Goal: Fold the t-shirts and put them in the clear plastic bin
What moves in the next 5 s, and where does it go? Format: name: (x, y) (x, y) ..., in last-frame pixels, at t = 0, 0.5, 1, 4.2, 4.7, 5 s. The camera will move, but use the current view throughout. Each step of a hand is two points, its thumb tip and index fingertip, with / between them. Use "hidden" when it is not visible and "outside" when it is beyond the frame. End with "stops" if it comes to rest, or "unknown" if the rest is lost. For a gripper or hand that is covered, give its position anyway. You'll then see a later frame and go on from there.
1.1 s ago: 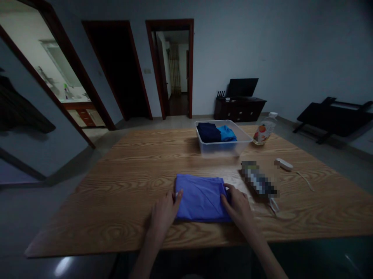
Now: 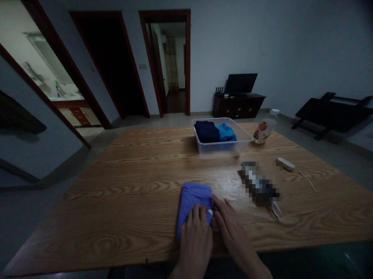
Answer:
purple t-shirt: (195, 204) (194, 202) (195, 201) (225, 126) (225, 126) (212, 128)
clear plastic bin: (221, 136) (221, 136) (221, 136) (221, 136) (220, 138) (212, 141)
left hand: (205, 225)/(206, 209) (206, 235)/(206, 214) (209, 239)/(209, 213) (218, 131)/(214, 124) (215, 132)/(207, 127) unknown
right hand: (216, 214)/(211, 198) (207, 194)/(203, 183) (219, 217)/(204, 204) unknown

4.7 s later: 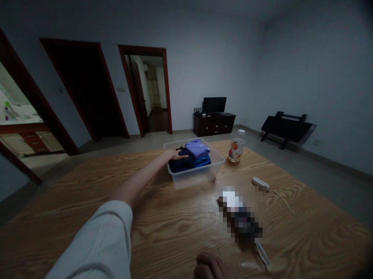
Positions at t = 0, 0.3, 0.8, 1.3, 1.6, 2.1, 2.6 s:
purple t-shirt: (197, 148) (183, 153) (139, 167) (143, 168) (138, 184) (123, 225) (123, 225)
clear plastic bin: (194, 163) (183, 169) (154, 188) (155, 185) (148, 214) outside outside

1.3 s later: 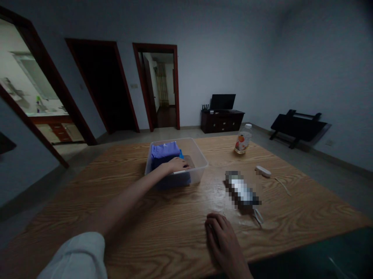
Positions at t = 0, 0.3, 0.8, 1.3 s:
purple t-shirt: (165, 150) (164, 159) (163, 177) (163, 177)
clear plastic bin: (175, 164) (174, 179) (173, 202) (172, 211)
left hand: (189, 170)/(189, 169) (189, 186)/(190, 182) (161, 225)/(161, 211) outside
right hand: (211, 229)/(205, 225) (212, 227)/(208, 220) (212, 224)/(206, 202) (214, 276)/(212, 251)

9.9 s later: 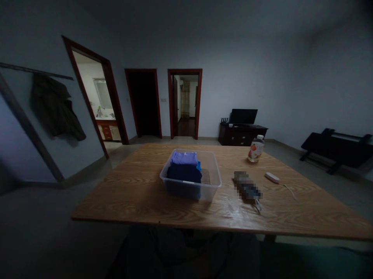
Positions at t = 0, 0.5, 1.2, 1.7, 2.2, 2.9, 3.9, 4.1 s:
purple t-shirt: (184, 158) (184, 158) (184, 158) (184, 158) (184, 158) (184, 158) (189, 163) (190, 163)
clear plastic bin: (191, 175) (191, 175) (191, 175) (191, 175) (192, 178) (196, 183) stops

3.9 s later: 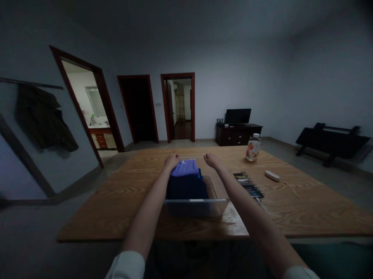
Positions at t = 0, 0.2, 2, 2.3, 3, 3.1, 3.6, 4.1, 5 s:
purple t-shirt: (185, 168) (186, 168) (183, 167) (183, 167) (180, 160) (179, 159) (180, 158) (179, 155) (181, 155)
clear plastic bin: (194, 191) (194, 191) (195, 189) (195, 189) (190, 175) (190, 173) (190, 170) (190, 169) (190, 167)
left hand: (179, 157)/(179, 157) (178, 158)/(178, 158) (125, 199)/(125, 199) (138, 195)/(141, 195) unknown

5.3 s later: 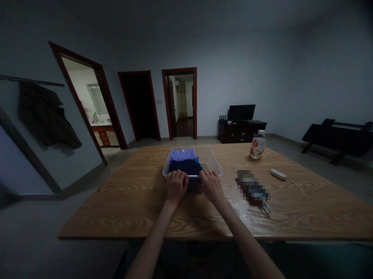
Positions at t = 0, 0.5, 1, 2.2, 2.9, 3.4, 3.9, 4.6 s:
left hand: (186, 176)/(186, 178) (185, 186)/(187, 185) (185, 185)/(187, 184) (185, 187)/(187, 186) (184, 182)/(187, 181) (184, 187)/(187, 187) (184, 182)/(186, 181) (184, 187)/(186, 186)
right hand: (197, 182)/(200, 178) (198, 188)/(200, 187) (198, 187)/(201, 186) (199, 187)/(200, 188) (198, 181)/(200, 184) (198, 187)/(199, 190) (197, 182)/(199, 184) (197, 187)/(199, 189)

